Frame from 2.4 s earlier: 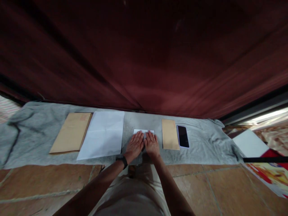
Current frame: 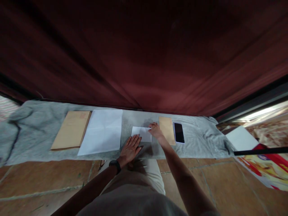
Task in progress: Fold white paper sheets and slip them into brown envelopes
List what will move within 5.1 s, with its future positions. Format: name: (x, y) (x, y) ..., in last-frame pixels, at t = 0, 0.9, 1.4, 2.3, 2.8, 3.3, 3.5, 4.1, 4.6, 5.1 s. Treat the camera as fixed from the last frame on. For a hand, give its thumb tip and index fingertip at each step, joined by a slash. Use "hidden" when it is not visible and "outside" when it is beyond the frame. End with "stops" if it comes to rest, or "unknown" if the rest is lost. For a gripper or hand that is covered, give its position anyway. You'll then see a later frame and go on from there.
folded white paper sheet: (142, 134) (143, 138) (142, 139) stops
left hand: (140, 148)/(141, 138) (141, 142)/(145, 136) (139, 142)/(140, 132) (143, 143)/(143, 134) (143, 143)/(143, 135) (141, 142)/(141, 134) (138, 139)/(139, 130) (133, 148)/(139, 145) (139, 146)/(141, 140) (141, 144)/(143, 136)
right hand: (150, 129)/(148, 128) (149, 144)/(145, 138) (145, 142)/(149, 134) (147, 148)/(152, 139) (150, 153)/(150, 145) (151, 137)/(149, 132) (152, 135)/(149, 134) (154, 149)/(148, 148) (146, 146)/(147, 137) (147, 147)/(150, 138)

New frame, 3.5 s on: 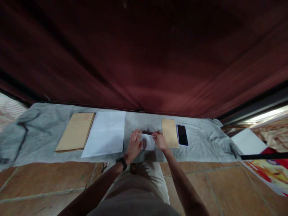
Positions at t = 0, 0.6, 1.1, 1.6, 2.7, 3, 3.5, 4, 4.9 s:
left hand: (141, 141)/(142, 131) (136, 150)/(142, 146) (142, 148)/(144, 142) (144, 146)/(146, 138) (146, 140)/(146, 139) (145, 137)/(144, 138) (140, 137)/(142, 139) (139, 143)/(140, 138) (140, 155)/(139, 143)
right hand: (155, 137)/(151, 136) (157, 151)/(151, 150) (149, 148)/(150, 139) (150, 149)/(153, 140) (153, 150)/(155, 141) (159, 145)/(159, 138) (146, 151)/(141, 144) (147, 147)/(146, 140) (148, 151)/(150, 142)

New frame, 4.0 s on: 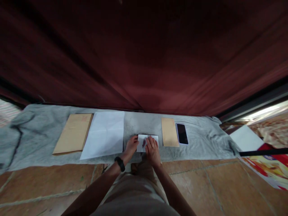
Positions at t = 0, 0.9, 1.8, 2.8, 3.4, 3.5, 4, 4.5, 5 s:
folded white paper sheet: (148, 143) (147, 144) (147, 143) (145, 138) (144, 143) (144, 144) (142, 154) (146, 147) (145, 146)
left hand: (139, 143)/(140, 138) (140, 155)/(139, 143) (141, 152)/(147, 144) (139, 142)/(138, 140) (139, 144)/(138, 142) (138, 143)/(138, 142) (142, 138)/(142, 141) unknown
right hand: (147, 147)/(146, 140) (148, 150)/(150, 141) (149, 153)/(147, 144) (154, 143)/(154, 143) (154, 140)/(152, 141) (154, 141)/(152, 142) (148, 142)/(147, 143) (155, 136)/(152, 134) (146, 144)/(146, 137)

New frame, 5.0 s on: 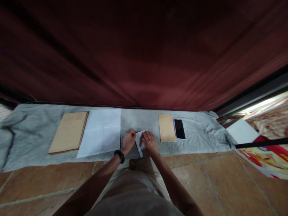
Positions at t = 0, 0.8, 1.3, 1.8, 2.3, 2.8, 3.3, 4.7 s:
folded white paper sheet: (143, 143) (142, 143) (143, 142) (144, 142) (144, 144) (144, 137) (143, 142) (145, 137)
left hand: (135, 135)/(136, 136) (138, 144)/(138, 135) (140, 145)/(138, 135) (140, 145)/(138, 136) (138, 135)/(139, 135) (140, 142)/(139, 140) unknown
right hand: (144, 140)/(143, 133) (147, 142)/(149, 134) (144, 155)/(144, 145) (149, 137)/(147, 135) (147, 139)/(148, 140) (150, 138)/(151, 140) (148, 143)/(148, 143) (153, 137)/(155, 130)

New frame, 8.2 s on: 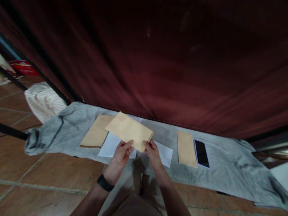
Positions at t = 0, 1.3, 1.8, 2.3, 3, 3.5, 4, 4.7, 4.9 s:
brown envelope with red print: (129, 131) (139, 142) (136, 154) (133, 157) (121, 144) (118, 146) stops
left hand: (134, 142)/(129, 140) (128, 145)/(125, 143) (133, 163)/(129, 139) (135, 173)/(143, 149) (126, 153)/(135, 136) (151, 153)/(153, 146) (152, 153)/(151, 144) (159, 158)/(158, 147) (157, 158)/(156, 146)
right hand: (145, 142)/(143, 139) (156, 149)/(153, 148) (151, 155)/(148, 156) (147, 161)/(144, 160) (162, 157)/(161, 149) (162, 159)/(163, 151) (164, 159)/(165, 151) (162, 158)/(163, 149) (162, 158)/(166, 149)

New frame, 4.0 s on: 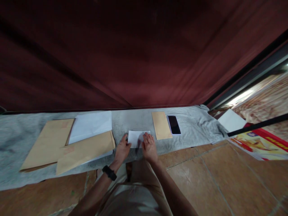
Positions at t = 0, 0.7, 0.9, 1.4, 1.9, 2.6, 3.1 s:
left hand: (129, 143)/(127, 135) (137, 144)/(134, 134) (136, 144)/(132, 134) (134, 146)/(131, 136) (133, 152)/(130, 141) (99, 158)/(96, 138) (98, 157)/(94, 134)

